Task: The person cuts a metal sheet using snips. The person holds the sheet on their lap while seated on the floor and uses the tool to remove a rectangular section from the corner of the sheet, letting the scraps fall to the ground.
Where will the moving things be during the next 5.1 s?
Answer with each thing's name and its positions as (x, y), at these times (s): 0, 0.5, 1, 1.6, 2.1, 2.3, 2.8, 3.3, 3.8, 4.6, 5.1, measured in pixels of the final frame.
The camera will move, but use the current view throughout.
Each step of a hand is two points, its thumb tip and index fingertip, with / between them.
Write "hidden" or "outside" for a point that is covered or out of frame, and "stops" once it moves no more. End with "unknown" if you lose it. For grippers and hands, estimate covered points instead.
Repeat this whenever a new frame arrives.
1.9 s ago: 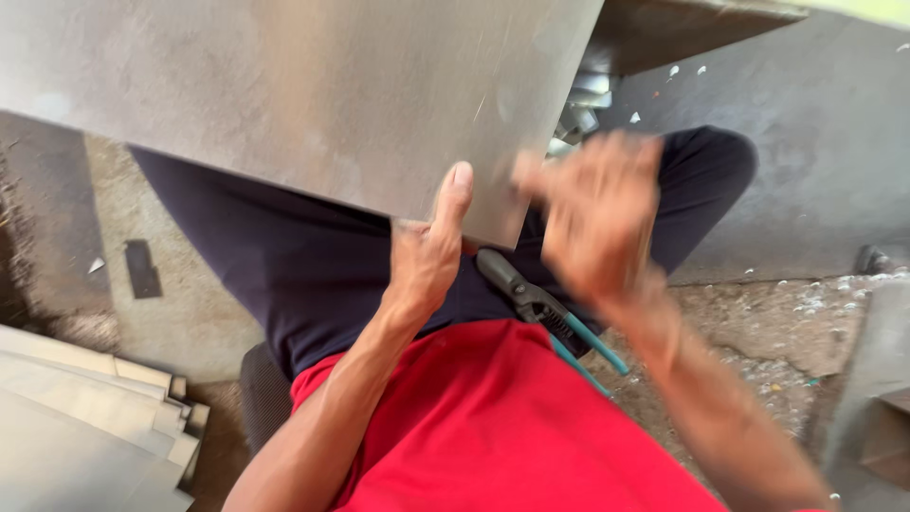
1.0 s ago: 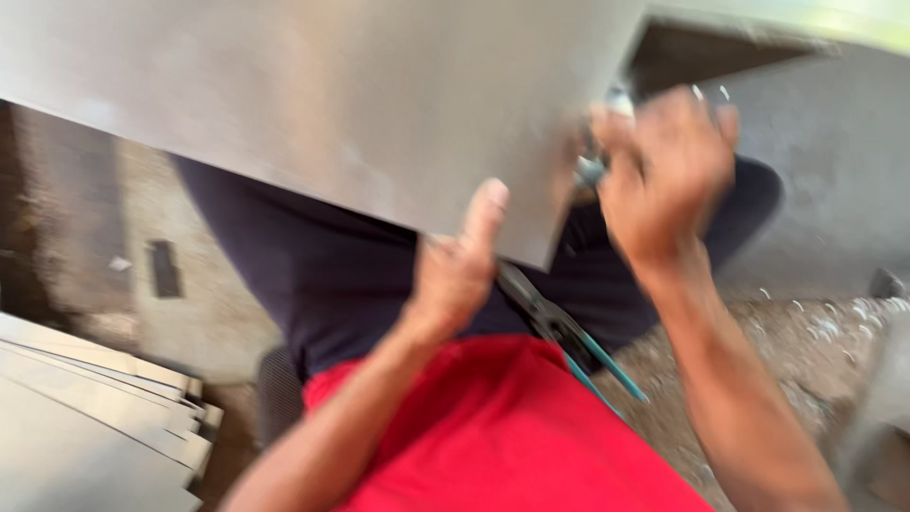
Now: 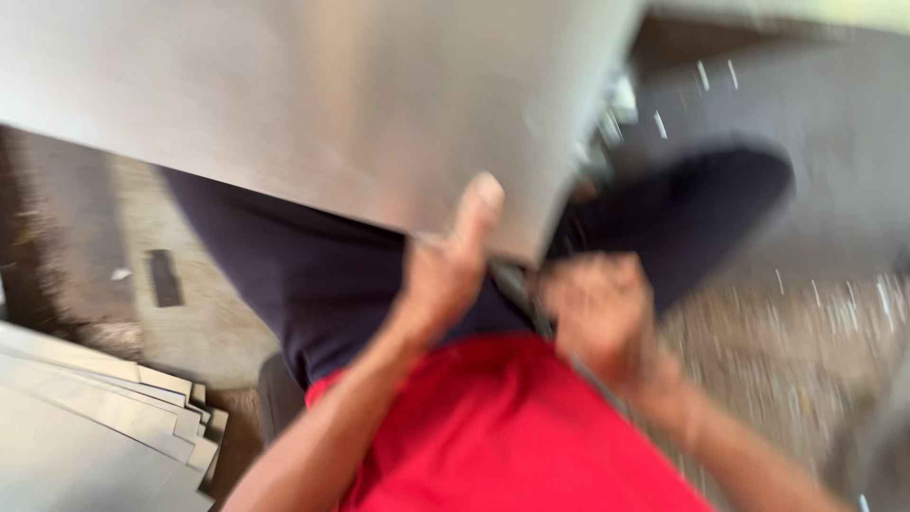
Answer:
large metal sheet: (334, 100) (451, 78) (500, 97) (490, 103) (327, 100) (294, 115) (289, 136) (288, 123) (296, 115) (265, 106) (200, 154)
teal-handled snips: (529, 302) (582, 334) (659, 245) (634, 227) (458, 340) (404, 331) (344, 317) (292, 309) (335, 266) (428, 286) (357, 256)
rectangular metal offcut: hidden hidden hidden hidden hidden hidden hidden (280, 247) (324, 254) hidden hidden
small notched metal template: (584, 210) (568, 285) stops
left hand: (487, 191)/(471, 174) (538, 164)/(542, 172) (615, 162)/(613, 170) (609, 159)/(613, 162) (166, 202)/(182, 201) (295, 278)/(303, 261) (280, 279)/(297, 272) (297, 274)/(313, 275) (338, 281)/(346, 285) (333, 237)/(358, 248) (240, 301)/(226, 248)
right hand: (554, 284)/(530, 274) (596, 377)/(598, 373) (608, 352)/(574, 311) (585, 330)/(565, 314) (550, 364)/(519, 343) (522, 346)/(477, 309) (476, 316)/(466, 312) (452, 315)/(441, 306) (478, 281)/(476, 276) (533, 285)/(508, 272) (502, 238)/(469, 223)

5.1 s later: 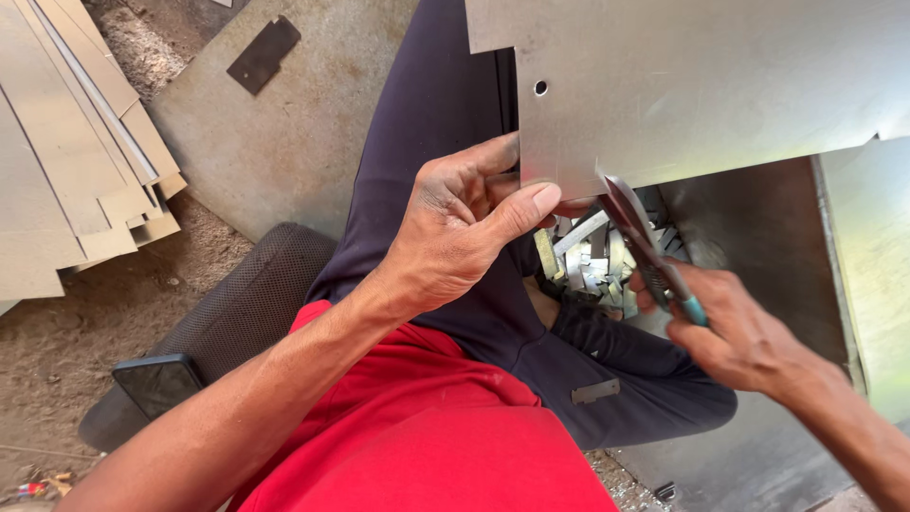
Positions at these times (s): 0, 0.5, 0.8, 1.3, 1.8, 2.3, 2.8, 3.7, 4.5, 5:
large metal sheet: (697, 78) (709, 114) (726, 121) (791, 204) (768, 181) (729, 147) (683, 166) (875, 170) outside (816, 110)
teal-handled snips: (650, 256) (665, 245) (666, 358) (665, 362) (674, 338) (672, 349) (644, 326) hidden (702, 377) (702, 377)
left hand: (547, 195)/(567, 141) (558, 109)/(558, 129) (683, 246)/(674, 240) (741, 306)/(730, 305) (728, 289)/(721, 284) (672, 260)/(665, 260) (639, 259)/(640, 241) (722, 359)/(726, 347) (737, 144)/(700, 166) (594, 202)/(584, 209)
right hand: (673, 329)/(641, 290) (695, 306)/(687, 289) (622, 427)/(596, 387) (573, 392)/(591, 340) (588, 366)/(590, 334) (643, 404)/(634, 379) (643, 383)/(631, 366) (568, 306)/(565, 275) unknown

